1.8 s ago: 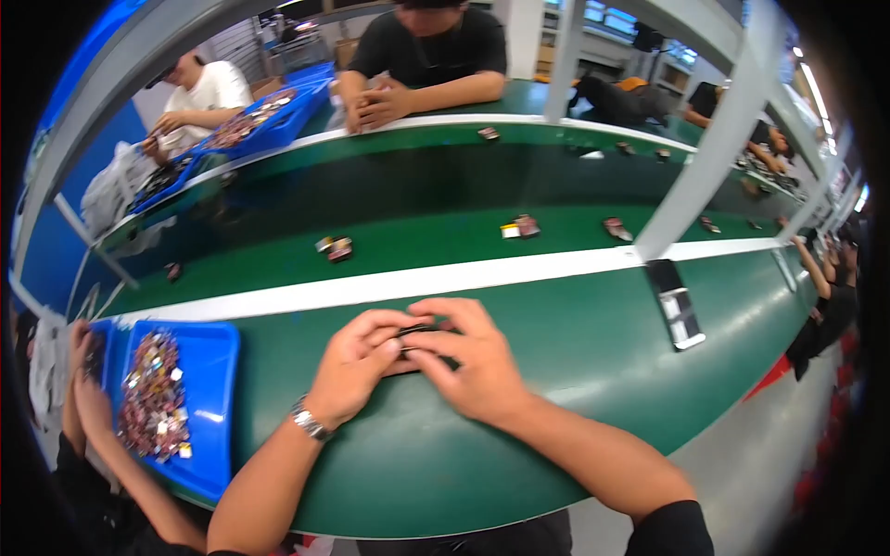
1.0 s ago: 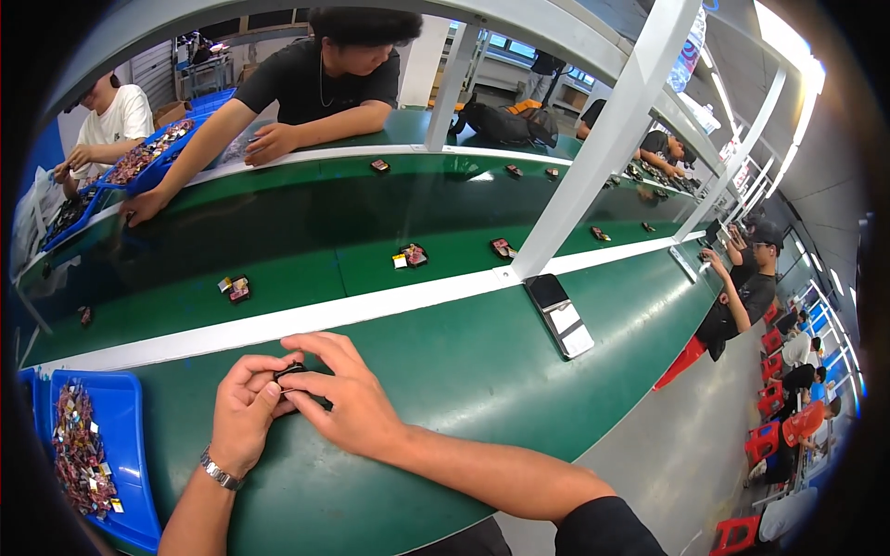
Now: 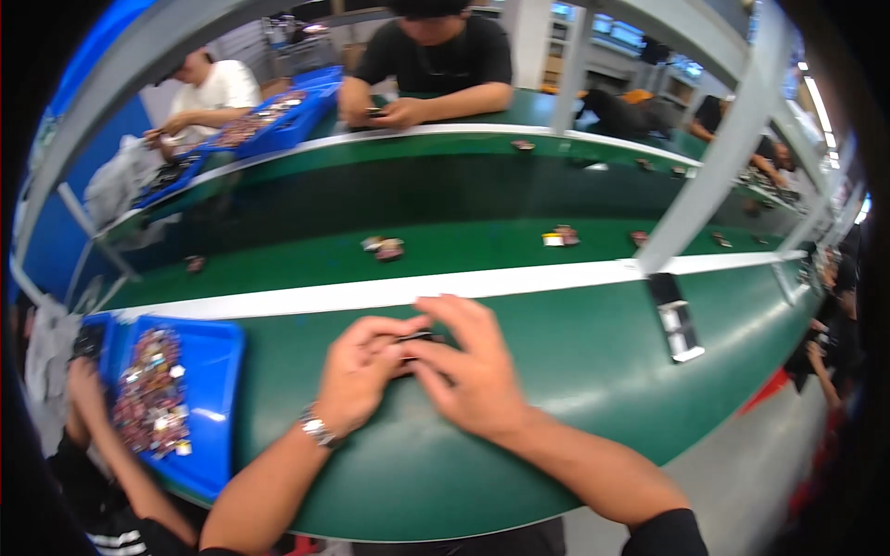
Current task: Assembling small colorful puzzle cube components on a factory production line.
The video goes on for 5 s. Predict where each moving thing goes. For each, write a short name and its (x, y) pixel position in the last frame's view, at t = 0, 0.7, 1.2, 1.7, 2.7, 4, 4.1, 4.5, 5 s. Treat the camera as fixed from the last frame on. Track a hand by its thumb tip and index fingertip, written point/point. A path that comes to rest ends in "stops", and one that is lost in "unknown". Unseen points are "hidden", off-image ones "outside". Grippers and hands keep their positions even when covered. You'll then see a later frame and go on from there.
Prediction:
black plastic housing with circuit board and yellow battery: (417, 342) (358, 358) (331, 356) (340, 369) hidden (578, 240) stops
left hand: (398, 345)/(408, 326) (401, 349)/(407, 330) (390, 337)/(402, 316) (405, 342)/(416, 320) (378, 340)/(383, 322) (399, 346)/(408, 331) (399, 348)/(411, 333) (405, 345)/(416, 334) (372, 323)/(380, 314)
right hand: (422, 365)/(412, 345) (419, 365)/(407, 347) (416, 344)/(406, 330) (422, 349)/(418, 335) (402, 356)/(398, 336) (601, 226)/(613, 221) (608, 225)/(619, 221) (561, 237)/(571, 222) (456, 292)/(483, 263)

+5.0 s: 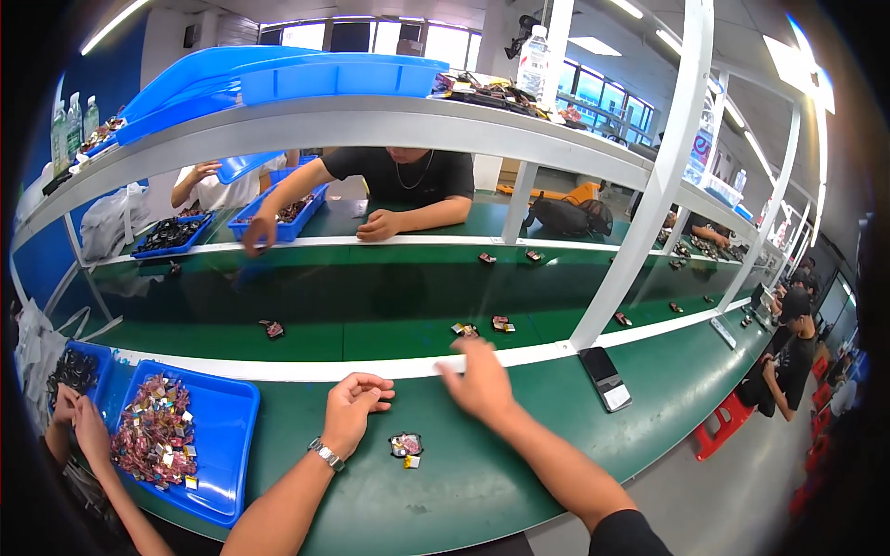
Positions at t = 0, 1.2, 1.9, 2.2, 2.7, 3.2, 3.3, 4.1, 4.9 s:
black plastic housing with circuit board and yellow battery: (467, 332) (398, 401) (402, 401) (408, 407) (403, 408) (403, 402) stops
left hand: (374, 389)/(381, 383) (393, 396)/(403, 381) (399, 409)/(402, 382) (399, 405)/(401, 396) (397, 400)/(403, 392) (388, 401)/(392, 392) stops
right hand: (438, 367)/(458, 346) (408, 402)/(406, 389) (413, 403)/(407, 398) (413, 400)/(407, 398) (407, 411)/(405, 405) (403, 415)/(403, 407) (403, 413)/(402, 405) stops

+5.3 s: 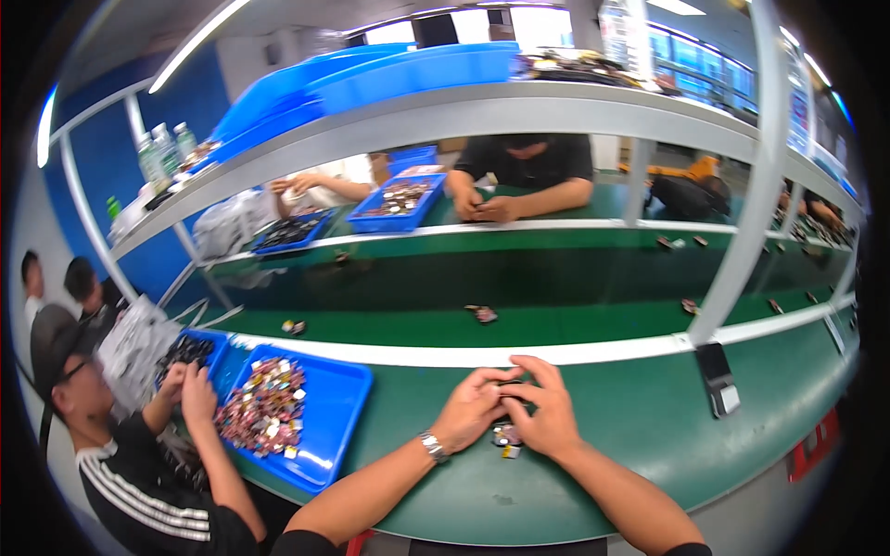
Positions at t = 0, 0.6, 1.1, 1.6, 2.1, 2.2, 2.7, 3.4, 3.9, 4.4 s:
black plastic housing with circuit board and yellow battery: (503, 392) (508, 388) (504, 389) (504, 380) (549, 345) (557, 338) (591, 307) stops
black plastic housing with circuit board and red wires: (484, 314) (484, 314) (484, 314) (484, 314) (484, 314) (472, 326) (444, 378) (478, 394) (485, 392) (497, 393)
left hand: (495, 386)/(504, 376) (498, 381)/(510, 371) (497, 381)/(508, 371) (495, 376)/(504, 363) (508, 369)/(514, 358) (500, 369)/(508, 359) (471, 355)/(484, 353) (494, 384)/(506, 371) (500, 398)/(509, 374) (498, 395)/(508, 376)
right hand: (507, 403)/(501, 390) (516, 387)/(515, 379) (509, 387)/(509, 378) (503, 393)/(505, 370) (552, 309)/(567, 287) (529, 317)/(546, 293) (523, 373)/(530, 334) (513, 400)/(509, 389) (513, 398)/(512, 392) (511, 405)/(510, 400)

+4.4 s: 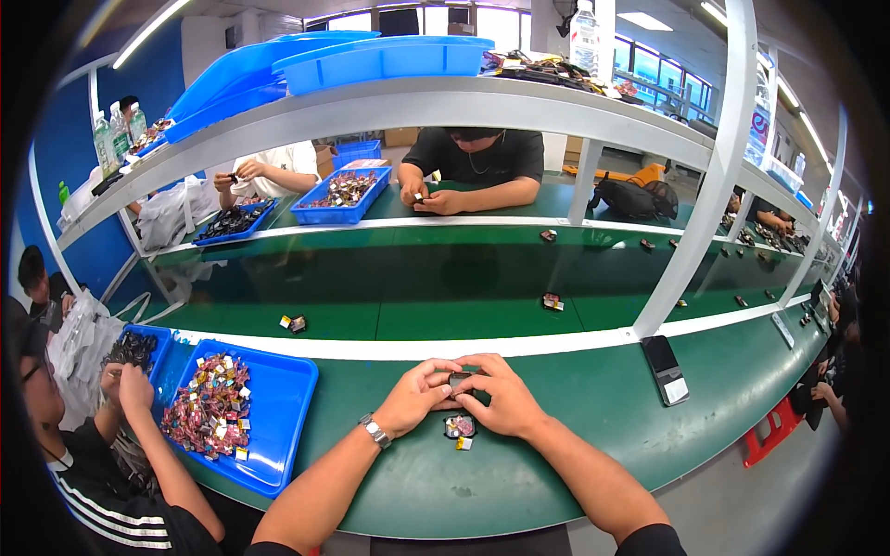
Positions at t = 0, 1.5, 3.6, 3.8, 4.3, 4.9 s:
black plastic housing with circuit board and red wires: (460, 384) (463, 380) hidden (443, 373) (452, 369) (454, 377)
right hand: (463, 398)/(462, 393) (457, 393)/(452, 380) (461, 385)/(457, 374) (464, 379)/(465, 370) (461, 379)/(461, 371) (458, 378)/(458, 373)

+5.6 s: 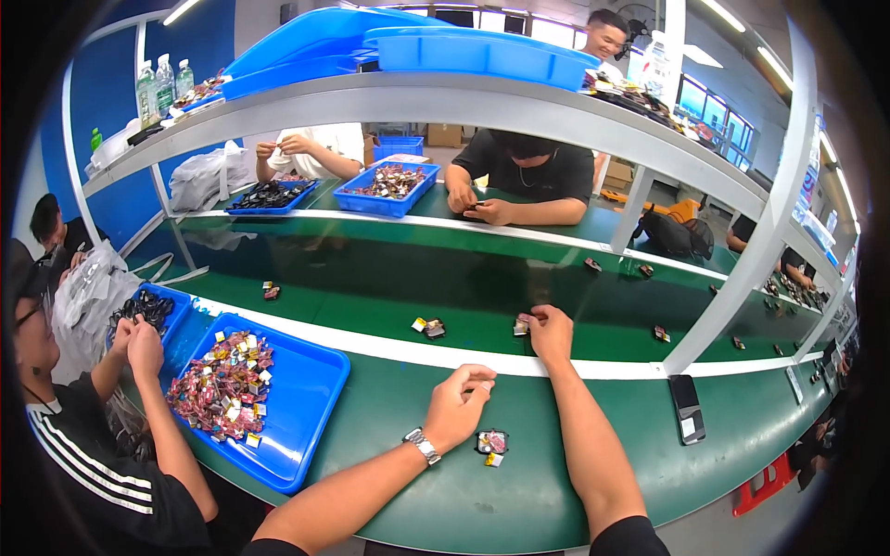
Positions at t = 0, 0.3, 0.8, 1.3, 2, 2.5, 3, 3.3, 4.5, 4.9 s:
black plastic housing with circuit board and red wires: (524, 324) (553, 327) stops
black plastic housing with circuit board and yellow battery: (431, 328) (431, 328) (491, 351) (491, 400) (494, 393) (498, 398) (500, 398) (500, 395) (502, 389) (494, 387)
left hand: (484, 385)/(488, 374) (463, 365)/(462, 358) (445, 354)/(443, 350) (476, 379)/(491, 378) (481, 390)/(490, 375) (484, 400)/(493, 381) (482, 392)/(490, 378) (481, 392)/(490, 380) (477, 390)/(484, 376) (476, 389)/(484, 375)
right hand: (528, 316)/(533, 311) (437, 339)/(461, 317) (481, 366)/(493, 332) (507, 407)/(500, 373) (499, 402)/(496, 393) (500, 405)/(497, 402) (494, 403)/(494, 397) (493, 402)/(490, 393) (495, 402)/(497, 390) (490, 403)/(484, 390)

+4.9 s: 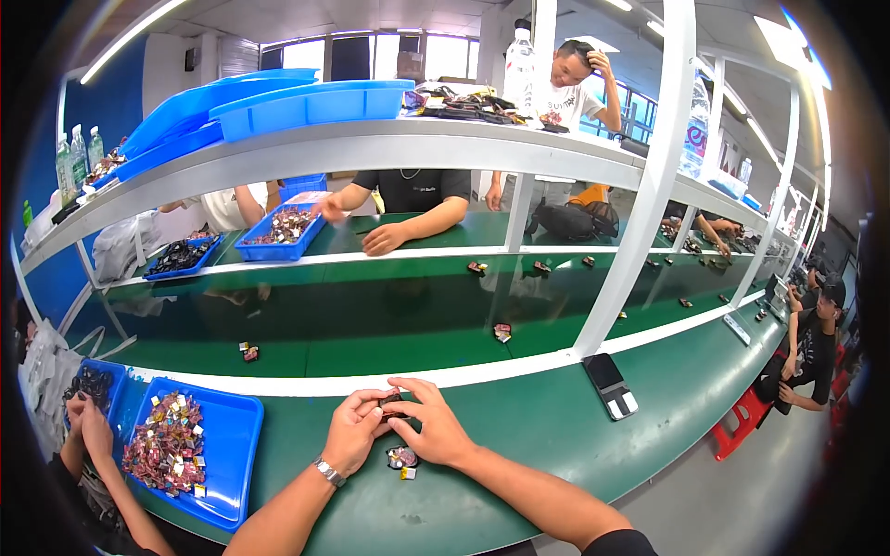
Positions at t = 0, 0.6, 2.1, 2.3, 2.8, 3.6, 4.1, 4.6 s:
black plastic housing with circuit board and yellow battery: (389, 404) (397, 405) (395, 405) (390, 388) (417, 333) (435, 330) stops
black plastic housing with circuit board and yellow battery: (249, 352) (249, 352) (249, 352) (249, 352) (249, 352) (281, 363) (440, 416) (470, 424)
left hand: (383, 409)/(388, 395) (387, 406)/(393, 391) (382, 404)/(386, 390) (376, 396)/(375, 379) (368, 390)/(365, 382) (341, 382)/(337, 376) (379, 399)/(391, 395) (371, 398)/(377, 386)
right hand: (397, 420)/(388, 409) (404, 408)/(402, 401) (392, 418)/(391, 398) (390, 401)/(388, 382) (402, 336)/(408, 313) (364, 357)/(371, 331) (402, 425)/(396, 383) (397, 404)/(386, 388)

